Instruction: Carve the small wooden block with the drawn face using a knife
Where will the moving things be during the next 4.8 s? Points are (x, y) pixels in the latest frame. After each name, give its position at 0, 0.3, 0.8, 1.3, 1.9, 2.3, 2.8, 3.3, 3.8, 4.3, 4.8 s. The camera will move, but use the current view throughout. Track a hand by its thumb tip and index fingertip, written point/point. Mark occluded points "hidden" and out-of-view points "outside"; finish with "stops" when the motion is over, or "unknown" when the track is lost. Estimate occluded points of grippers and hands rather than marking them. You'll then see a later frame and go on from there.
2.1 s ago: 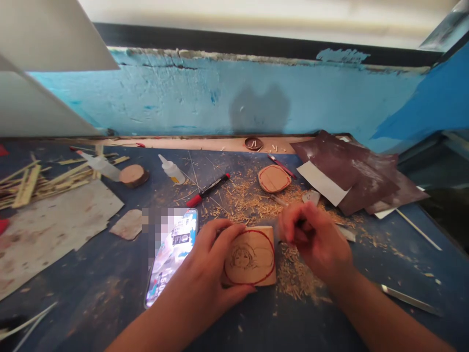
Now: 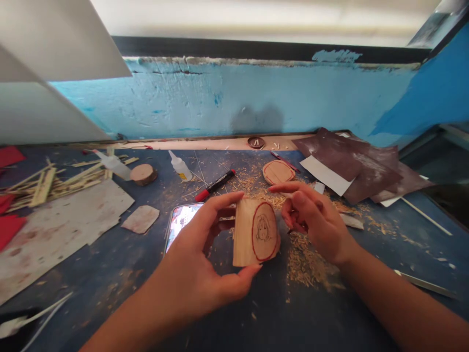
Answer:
wooden block with drawn face: (256, 232) (245, 236) (247, 214) (244, 224) (248, 236) (247, 232) (248, 231) stops
thin carving knife: (295, 227) (292, 224) (287, 220) (298, 222) (285, 229) (285, 215) hidden hidden hidden hidden hidden
left hand: (256, 263)/(246, 199) (236, 219)/(241, 195) (253, 253)/(238, 191) (227, 250)/(249, 201) (257, 269)/(245, 201) (251, 253)/(242, 208) (249, 251)/(248, 209) (249, 252)/(252, 208) (248, 253)/(253, 211) (247, 251)/(252, 209) (246, 250)/(251, 209)
right hand: (288, 192)/(270, 193) (261, 224)/(261, 219) (262, 218)/(264, 206) (314, 190)/(316, 217) (285, 206)/(292, 221) (285, 196)/(296, 224) (286, 198)/(308, 229) (281, 204)/(303, 234) (288, 205)/(314, 239) (277, 212)/(297, 244) (286, 210)/(306, 240)

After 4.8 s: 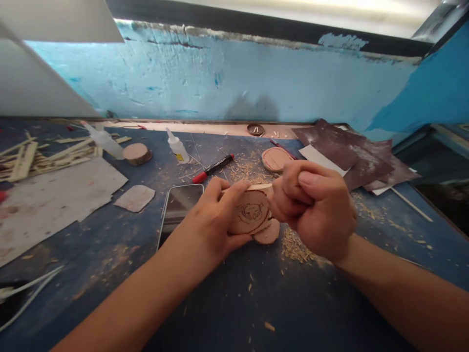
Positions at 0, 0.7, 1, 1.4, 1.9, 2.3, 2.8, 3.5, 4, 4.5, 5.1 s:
left hand: (245, 229)/(252, 187) (246, 232)/(255, 189) (245, 231)/(254, 188) (245, 231)/(251, 186) (245, 229)/(251, 187) (245, 232)/(251, 188) (247, 233)/(254, 190) (245, 230)/(250, 187) (249, 232)/(240, 191) (249, 235)/(239, 190) (239, 228)/(250, 192)
right hand: (292, 178)/(312, 204) (288, 175)/(311, 200) (288, 178)/(309, 202) (288, 184)/(308, 209) (285, 187)/(305, 215) (293, 178)/(317, 204) (292, 175)/(319, 203) (282, 184)/(305, 208) (279, 178)/(294, 205) (291, 178)/(302, 200) (287, 183)/(303, 207)

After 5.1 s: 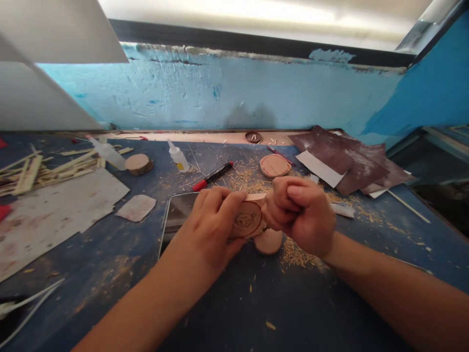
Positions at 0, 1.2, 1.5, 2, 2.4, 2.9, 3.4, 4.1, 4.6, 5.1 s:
wooden block with drawn face: (246, 216) (246, 214) (252, 219) (250, 217) (248, 218) (240, 211) (242, 225) (235, 229) stops
thin carving knife: hidden hidden (288, 216) (278, 225) (271, 232) (276, 227) (283, 237) (280, 232) stops
left hand: (239, 234)/(248, 199) (235, 229)/(246, 194) (236, 229)/(253, 199) (238, 229)/(251, 198) (236, 229)/(251, 197) (240, 231)/(239, 194) (261, 248)/(233, 202) (255, 246)/(222, 209) stops
right hand: (281, 190)/(298, 213) (297, 178)/(309, 200) (331, 160)/(344, 191) (299, 172)/(316, 208) (285, 187)/(297, 221) (275, 181)/(282, 212) (296, 242)/(289, 241) (290, 242)/(264, 227) (285, 236)/(262, 228) (287, 236)/(263, 228)

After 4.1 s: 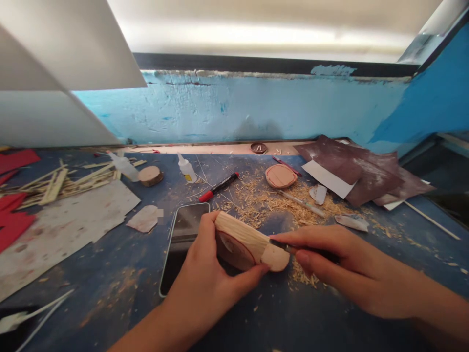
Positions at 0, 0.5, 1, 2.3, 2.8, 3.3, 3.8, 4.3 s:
left hand: (262, 261)/(227, 221) (262, 259)/(229, 223) (261, 258)/(230, 222) (264, 258)/(231, 226) (263, 257)/(232, 228) (260, 257)/(230, 232) stops
right hand: (299, 258)/(270, 240) (293, 252)/(268, 242) (294, 252)/(269, 241) (292, 251)/(270, 247) (288, 250)/(266, 254) (292, 255)/(273, 268) (290, 259)/(267, 252) (285, 256)/(277, 275)

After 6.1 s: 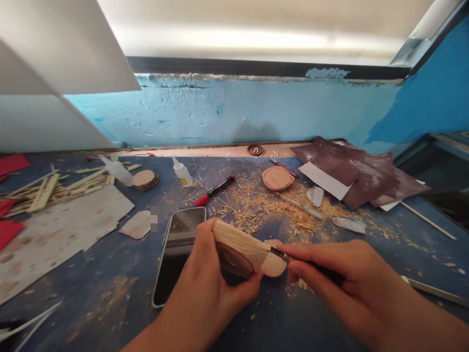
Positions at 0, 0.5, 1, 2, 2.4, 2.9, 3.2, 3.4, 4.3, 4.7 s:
wooden block with drawn face: (240, 249) (244, 253) (250, 257) (242, 250) (245, 252) (242, 250) (237, 247) (238, 248) (241, 252) (244, 254)
thin carving knife: (287, 257) (289, 258) (296, 265) (283, 256) (288, 259) (283, 254) (289, 246) (286, 254) (286, 261) (288, 262)
right hand: (290, 265)/(272, 264) (291, 269)/(283, 285) (313, 277)/(298, 276) (289, 258)/(280, 260) (300, 263)/(290, 256) (294, 264)/(274, 257) (297, 253)/(282, 247) (295, 258)/(283, 260) (295, 261)/(285, 270) (295, 266)/(288, 275)

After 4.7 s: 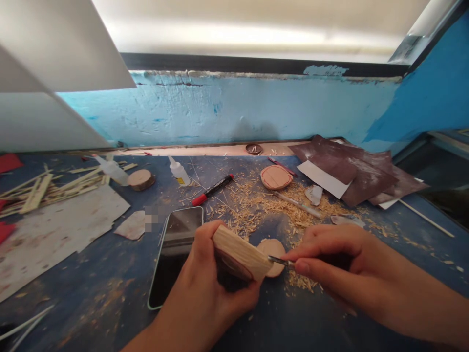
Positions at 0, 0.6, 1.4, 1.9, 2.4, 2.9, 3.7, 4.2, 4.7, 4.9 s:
wooden block with drawn face: (241, 254) (242, 254) (245, 254) (244, 252) (245, 252) (244, 253) (243, 253) (245, 254) (245, 254) (254, 260)
thin carving knife: (286, 262) (283, 260) (287, 261) (286, 257) (286, 258) (286, 258) (281, 254) (279, 255) (278, 255) (279, 250)
left hand: (251, 273)/(225, 229) (254, 271)/(227, 229) (253, 271)/(232, 230) (252, 269)/(229, 229) (251, 270)/(230, 230) (252, 269)/(229, 231) (251, 270)/(226, 228) (251, 270)/(228, 230) (251, 272)/(232, 231) (248, 275)/(235, 236)
right hand: (293, 266)/(285, 275) (297, 271)/(282, 274) (299, 270)/(296, 292) (293, 264)/(283, 278) (292, 264)/(283, 275) (289, 262)/(281, 272) (296, 266)/(275, 252) (293, 265)/(272, 250) (284, 265)/(275, 256) (283, 256)/(278, 254)

